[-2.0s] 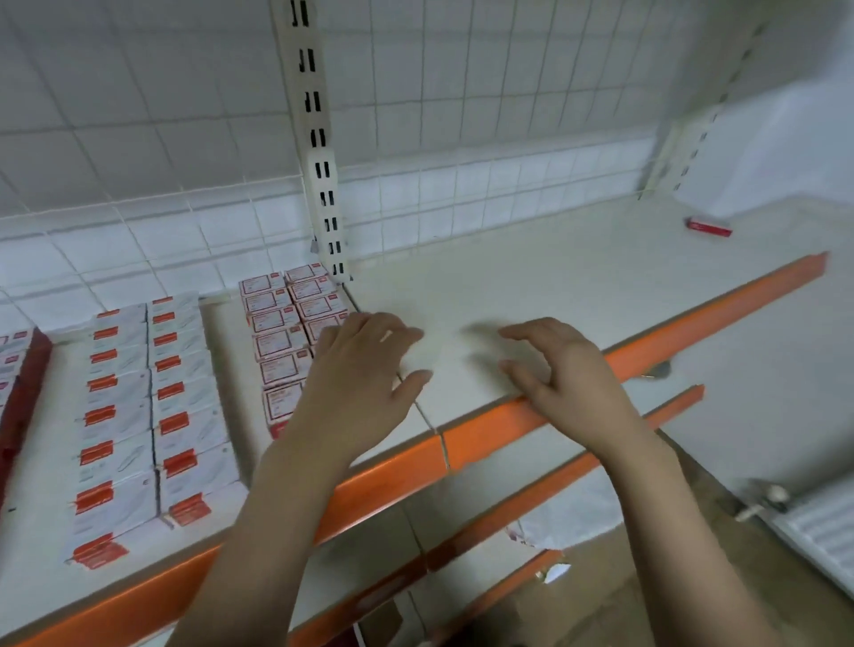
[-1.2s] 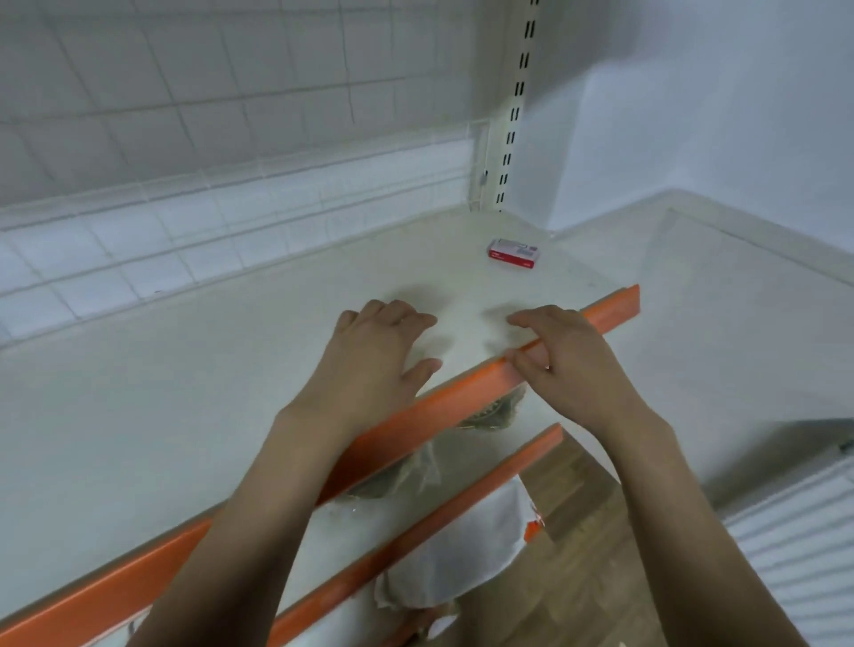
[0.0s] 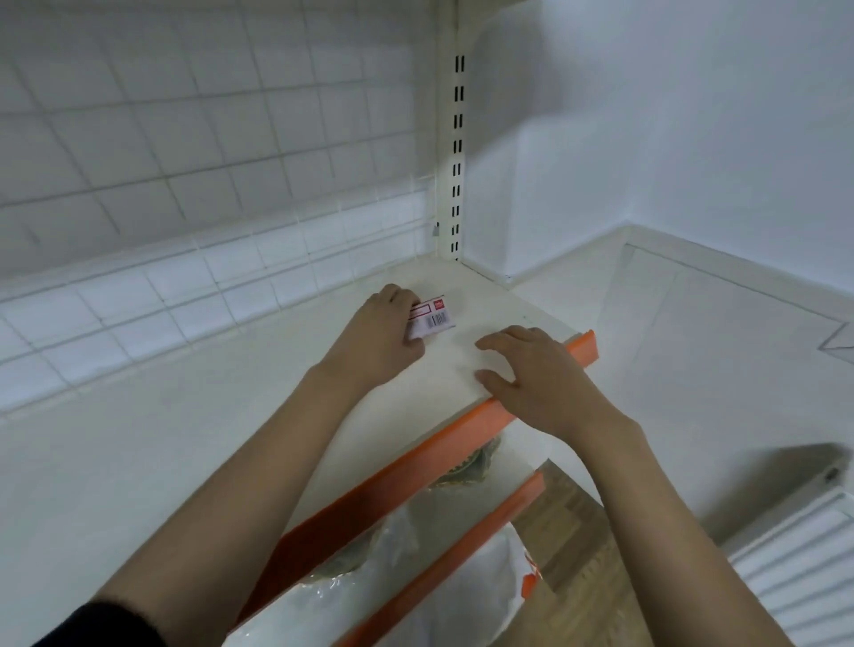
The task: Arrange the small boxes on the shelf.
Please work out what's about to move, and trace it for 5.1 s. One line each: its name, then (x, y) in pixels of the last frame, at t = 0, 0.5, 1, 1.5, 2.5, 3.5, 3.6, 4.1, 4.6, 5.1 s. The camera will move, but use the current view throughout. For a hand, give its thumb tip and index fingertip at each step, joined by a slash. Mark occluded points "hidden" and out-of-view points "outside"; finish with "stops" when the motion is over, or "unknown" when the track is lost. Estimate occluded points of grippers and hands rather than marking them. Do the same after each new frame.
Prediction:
red and white staple box: (427, 317) (103, 525) outside outside outside hidden hidden hidden hidden hidden
left hand: (417, 334)/(415, 308) (59, 586)/(76, 513) outside outside unknown
right hand: (475, 365)/(471, 334) (185, 522)/(197, 469) outside outside outside unknown

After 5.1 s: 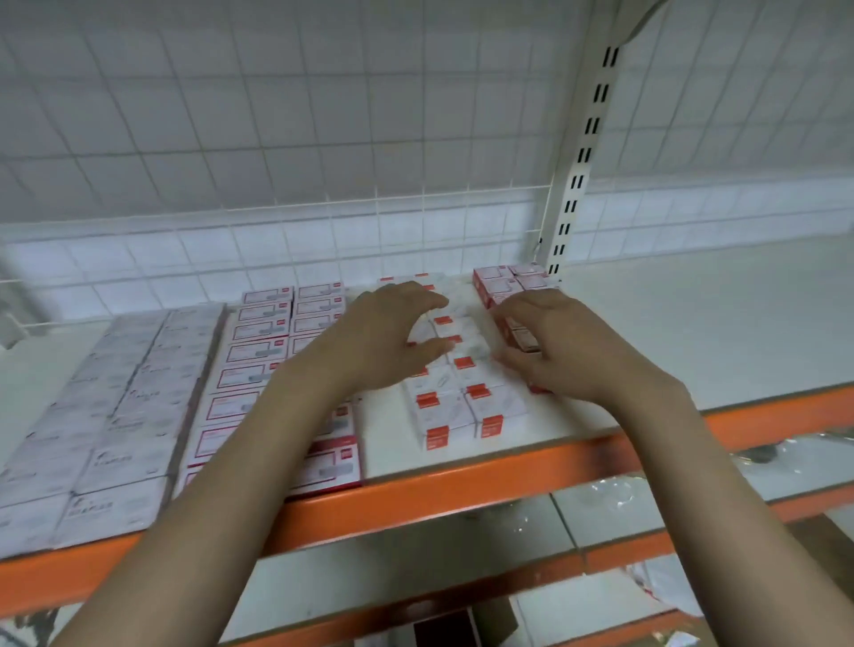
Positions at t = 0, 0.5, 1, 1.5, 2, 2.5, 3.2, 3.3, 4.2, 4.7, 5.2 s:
left hand: (453, 339)/(452, 291) (522, 252)/(503, 237) (505, 279)/(498, 287) (512, 278)/(499, 277) (530, 293)/(519, 281) (528, 295)/(517, 279) (541, 311)/(526, 291) (542, 312)/(525, 290) (558, 328)/(542, 302) (559, 328)/(542, 301) (572, 348)/(547, 315)
right hand: (492, 350)/(489, 306) (545, 258)/(528, 236) (546, 279)/(536, 287) (546, 283)/(530, 282) (555, 300)/(525, 285) (553, 303)/(525, 285) (558, 309)/(538, 299) (557, 310)/(536, 295) (577, 325)/(551, 313) (576, 327)/(552, 315) (589, 339)/(561, 323)

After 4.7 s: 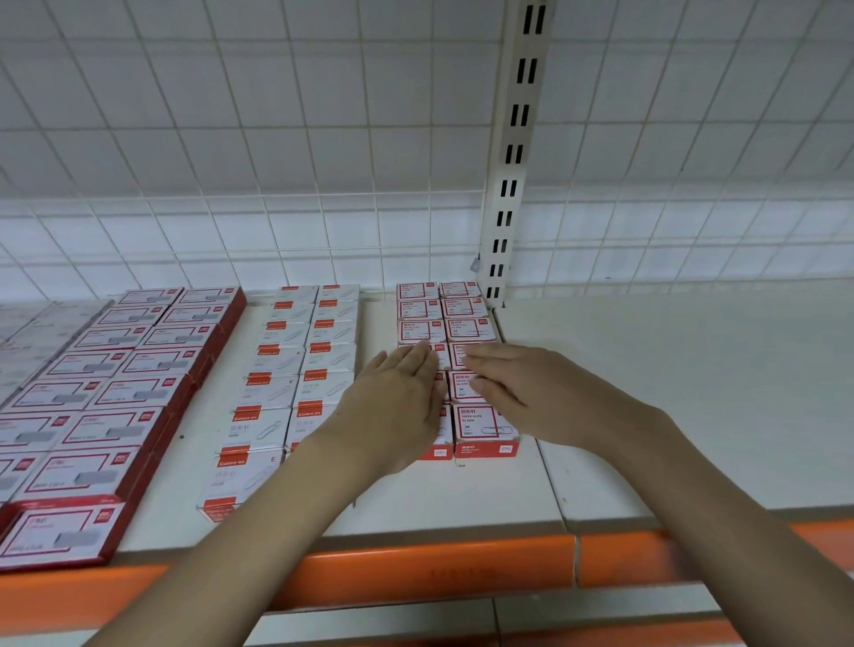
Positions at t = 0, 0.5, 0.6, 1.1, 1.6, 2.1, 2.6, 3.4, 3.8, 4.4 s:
left hand: (446, 375)/(444, 336) (446, 407)/(439, 356) (444, 409)/(439, 358) (455, 412)/(446, 360) (457, 429)/(443, 368) (458, 426)/(442, 369) (453, 464)/(442, 390) (459, 457)/(445, 386) (457, 455)/(448, 385) (283, 326)/(284, 289)
right hand: (468, 376)/(454, 355) (470, 398)/(453, 369) (469, 410)/(451, 376) (472, 411)/(457, 375) (480, 427)/(462, 381) (478, 427)/(459, 385) (485, 462)/(462, 413) (487, 456)/(463, 411) (478, 443)/(455, 395) (336, 322)/(347, 310)

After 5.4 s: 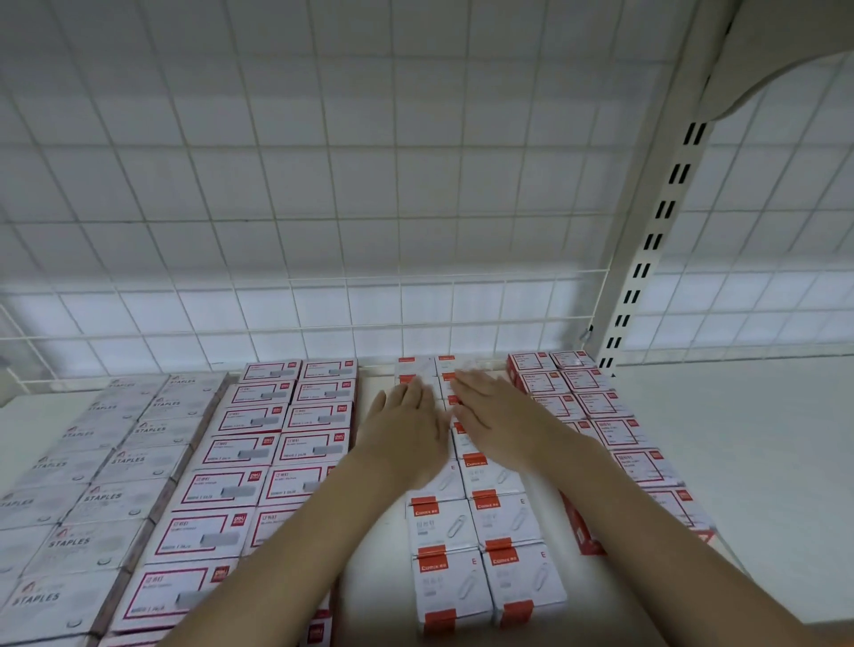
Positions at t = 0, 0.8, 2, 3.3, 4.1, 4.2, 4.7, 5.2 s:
left hand: (445, 405)/(430, 371) (444, 412)/(429, 377) (451, 437)/(436, 394) (454, 455)/(437, 405) (457, 475)/(442, 427) (459, 475)/(443, 425) (460, 476)/(442, 427) (470, 510)/(456, 444)
right hand: (453, 403)/(446, 373) (452, 408)/(449, 370) (457, 437)/(448, 395) (472, 453)/(463, 410) (466, 478)/(456, 427) (463, 479)/(456, 429) (463, 479)/(454, 427) (495, 507)/(471, 447)

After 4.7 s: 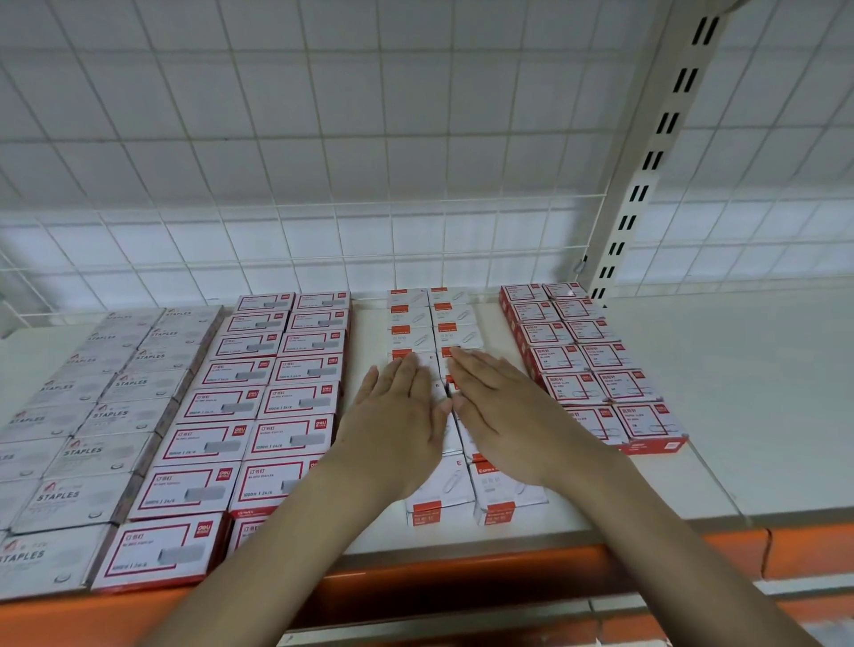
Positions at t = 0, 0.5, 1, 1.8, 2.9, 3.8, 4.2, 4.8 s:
left hand: (448, 392)/(432, 350) (456, 419)/(445, 363) (450, 423)/(444, 373) (466, 461)/(453, 395) (466, 512)/(455, 418) (445, 539)/(451, 454) (441, 538)/(445, 449) (431, 518)/(435, 438)
right hand: (451, 394)/(444, 351) (479, 415)/(460, 367) (475, 426)/(456, 366) (506, 478)/(479, 394) (503, 507)/(484, 417) (471, 509)/(468, 428) (466, 502)/(468, 428) (454, 492)/(449, 422)

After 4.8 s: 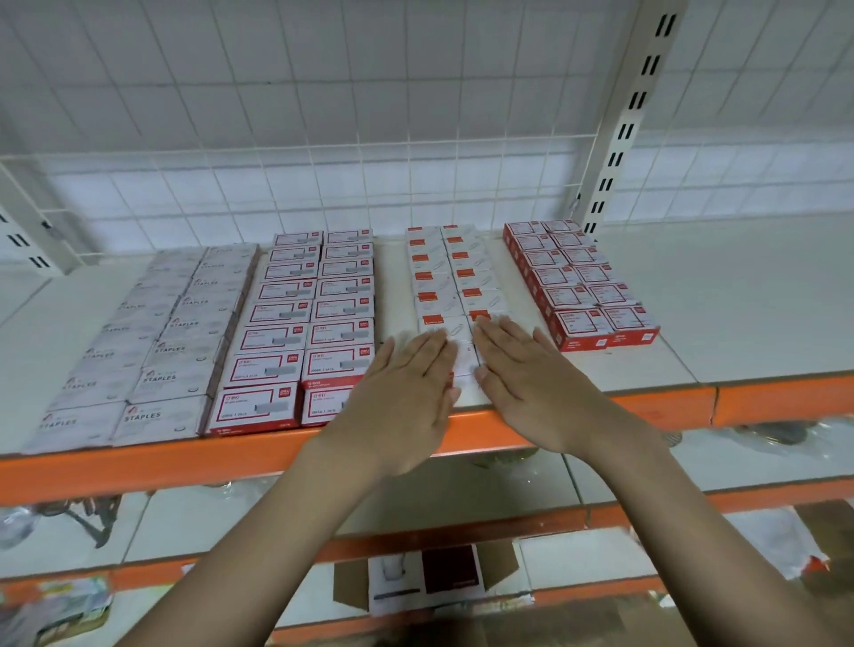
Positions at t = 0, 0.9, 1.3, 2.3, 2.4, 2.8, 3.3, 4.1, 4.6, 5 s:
left hand: (460, 378)/(459, 326) (290, 243)/(288, 220) (300, 249)/(305, 233) (267, 262)/(274, 247) (269, 267)/(278, 252) (278, 276)/(285, 243) (275, 275)/(282, 245) (280, 276)/(284, 245) (295, 285)/(296, 254) (302, 297)/(303, 265)
right hand: (476, 364)/(470, 317) (339, 246)/(346, 222) (339, 250)/(351, 226) (370, 249)/(374, 232) (368, 255)/(373, 236) (367, 263)/(369, 239) (363, 267)/(368, 235) (362, 274)/(365, 242) (329, 278)/(337, 247) (326, 293)/(336, 261)

